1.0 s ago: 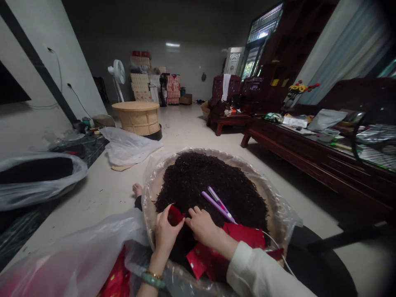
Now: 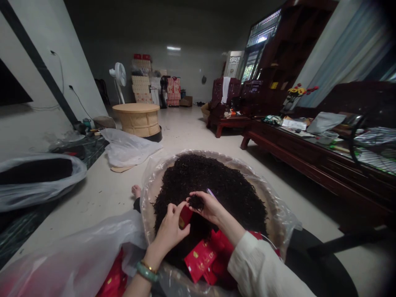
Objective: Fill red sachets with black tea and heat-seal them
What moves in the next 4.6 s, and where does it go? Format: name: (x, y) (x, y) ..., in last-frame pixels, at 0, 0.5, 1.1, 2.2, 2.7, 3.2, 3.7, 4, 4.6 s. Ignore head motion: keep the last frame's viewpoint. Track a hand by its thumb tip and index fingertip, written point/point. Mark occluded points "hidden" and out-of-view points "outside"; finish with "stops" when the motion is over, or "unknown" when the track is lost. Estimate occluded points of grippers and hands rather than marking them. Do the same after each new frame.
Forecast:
red sachet with gold label: (185, 216) (183, 219) (184, 222) (188, 227) (191, 227) (195, 230) (192, 229) (186, 225) (180, 222)
purple corded heat sealer: (211, 194) (211, 194) (211, 194) (211, 194) (211, 194) (211, 194) (211, 194) (216, 203) (226, 208)
left hand: (185, 223)/(187, 203) (176, 209)/(182, 210) (177, 206)/(182, 206) (186, 211)/(190, 215) (201, 229)/(196, 220) (204, 238)/(198, 229) (202, 228)/(197, 222) (195, 222)/(190, 217) (178, 220)/(173, 204)
right hand: (192, 193)/(190, 195) (189, 190)/(186, 194) (185, 209)/(182, 208) (189, 206)/(193, 213) (188, 208)/(190, 210) (185, 211)/(195, 213) (191, 199)/(196, 206) (212, 207)/(214, 197) (199, 236)/(194, 227)

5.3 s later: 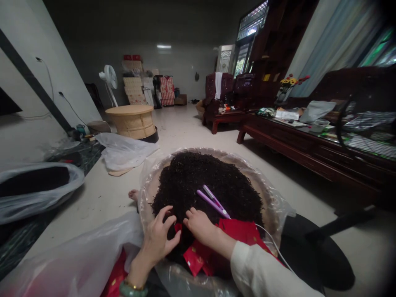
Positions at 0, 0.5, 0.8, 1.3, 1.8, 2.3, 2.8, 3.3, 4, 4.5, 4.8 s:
red sachet with gold label: (177, 229) (179, 231) (185, 230) (186, 226) (181, 231) (179, 231) (182, 222) (190, 226) (188, 229) (187, 228) (189, 232)
purple corded heat sealer: (214, 203) (214, 203) (214, 203) (214, 203) (214, 203) (214, 203) (214, 203) (214, 203) (211, 198) (210, 193) (198, 209)
left hand: (175, 228)/(177, 220) (180, 233)/(180, 228) (182, 230)/(186, 226) (183, 228)/(186, 226) (178, 225)/(182, 225) (176, 226)/(182, 227) (186, 228)/(185, 213) (201, 233)/(195, 224) (199, 224)/(196, 218) (197, 222)/(194, 218) (200, 223)/(197, 219)
right hand: (188, 225)/(187, 227) (193, 208)/(192, 206) (180, 206)/(184, 203) (182, 208)/(175, 214) (190, 207)/(182, 203) (191, 213)/(184, 211) (183, 217)/(181, 217) (186, 215)/(188, 217) (203, 198)/(206, 189) (208, 194)/(206, 188) (196, 211)/(190, 210)

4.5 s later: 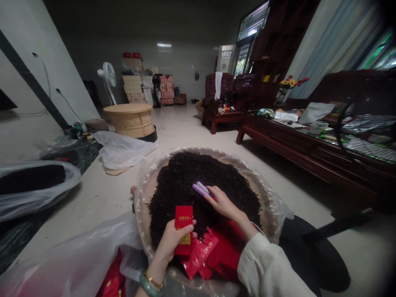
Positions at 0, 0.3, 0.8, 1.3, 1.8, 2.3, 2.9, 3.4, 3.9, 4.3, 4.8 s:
red sachet with gold label: (184, 230) (186, 234) (186, 237) (186, 239) (186, 241) (185, 239) (186, 238) (187, 247) (135, 221) (91, 279) (91, 279)
red sachet with gold label: hidden hidden hidden hidden hidden hidden (206, 255) (206, 255) (206, 255) (195, 255) (202, 235)
purple corded heat sealer: (207, 195) (195, 212) (192, 214) (193, 214) (193, 215) (193, 213) (204, 206) (212, 209) stops
left hand: (193, 224)/(191, 219) (196, 226)/(194, 220) (184, 210)/(187, 208) (185, 211)/(188, 211) (186, 211)/(188, 211) (184, 210)/(189, 210) (186, 212)/(188, 213) (189, 215)/(187, 225) (172, 218)/(176, 218) (190, 227)/(188, 226) (194, 237)/(199, 226)
right hand: (205, 195)/(203, 188) (192, 213)/(187, 211) (190, 215)/(191, 219) (186, 216)/(189, 220) (186, 217)/(190, 222) (188, 215)/(191, 221) (199, 201)/(199, 200) (188, 221)/(190, 229) (170, 210)/(159, 207) (209, 242)/(212, 231) (204, 214)/(201, 212)

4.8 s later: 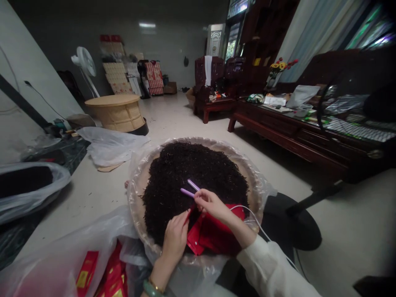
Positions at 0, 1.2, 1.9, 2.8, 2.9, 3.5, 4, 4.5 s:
red sachet with gold label: (192, 219) (190, 226) (186, 214) (179, 217) (179, 217) (149, 207) (147, 207) (145, 207)
left hand: (186, 222)/(191, 211) (186, 214)/(191, 219) (178, 211)/(186, 205) (175, 221)/(180, 205) (176, 221)/(181, 205) (155, 207)/(146, 200) stops
right hand: (195, 200)/(192, 199) (188, 208)/(188, 212) (180, 216)/(177, 223) (181, 204)/(169, 223) (182, 203)/(171, 223) (182, 252)/(159, 230) (171, 252)/(154, 238) (168, 239)/(159, 229)

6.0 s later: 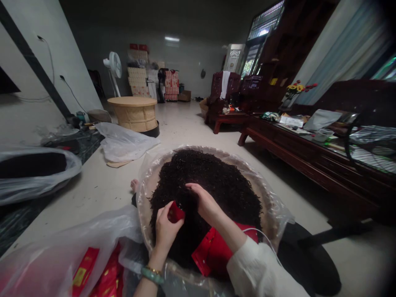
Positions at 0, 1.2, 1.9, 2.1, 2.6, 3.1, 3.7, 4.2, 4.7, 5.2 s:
red sachet with gold label: (176, 214) (176, 217) (184, 223) (184, 223) (188, 221) (188, 228) (185, 237) (184, 236) (186, 238) (184, 231)
left hand: (180, 214)/(173, 202) (180, 219)/(174, 203) (191, 230)/(185, 214) (192, 234)/(186, 215) (193, 242)/(191, 224) (195, 239)/(194, 221) (194, 238)/(190, 219) (191, 240)/(187, 221) (192, 242)/(188, 224) (189, 236)/(183, 219)

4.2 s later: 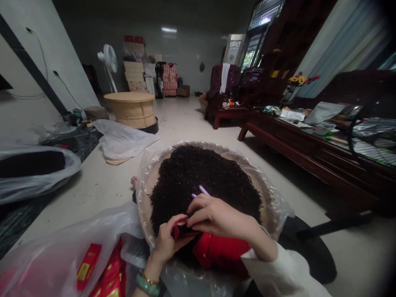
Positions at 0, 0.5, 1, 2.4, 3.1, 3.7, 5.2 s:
red sachet with gold label: (184, 232) (186, 234) (184, 227) (194, 239) (188, 235) (186, 232) (191, 239)
purple corded heat sealer: (203, 194) (203, 194) (203, 194) (203, 194) (203, 199) (203, 204) (199, 212)
left hand: (191, 236)/(187, 217) (193, 238)/(188, 220) (190, 232)/(183, 215) (206, 240)/(203, 230) (199, 224)/(198, 218) (199, 224)/(196, 217) (186, 209)/(190, 207)
right hand: (192, 227)/(187, 231) (190, 223)/(193, 230) (190, 210)/(190, 213) (179, 214)/(189, 212) (189, 196)/(195, 197) (199, 211)/(196, 199) (192, 218)/(190, 214)

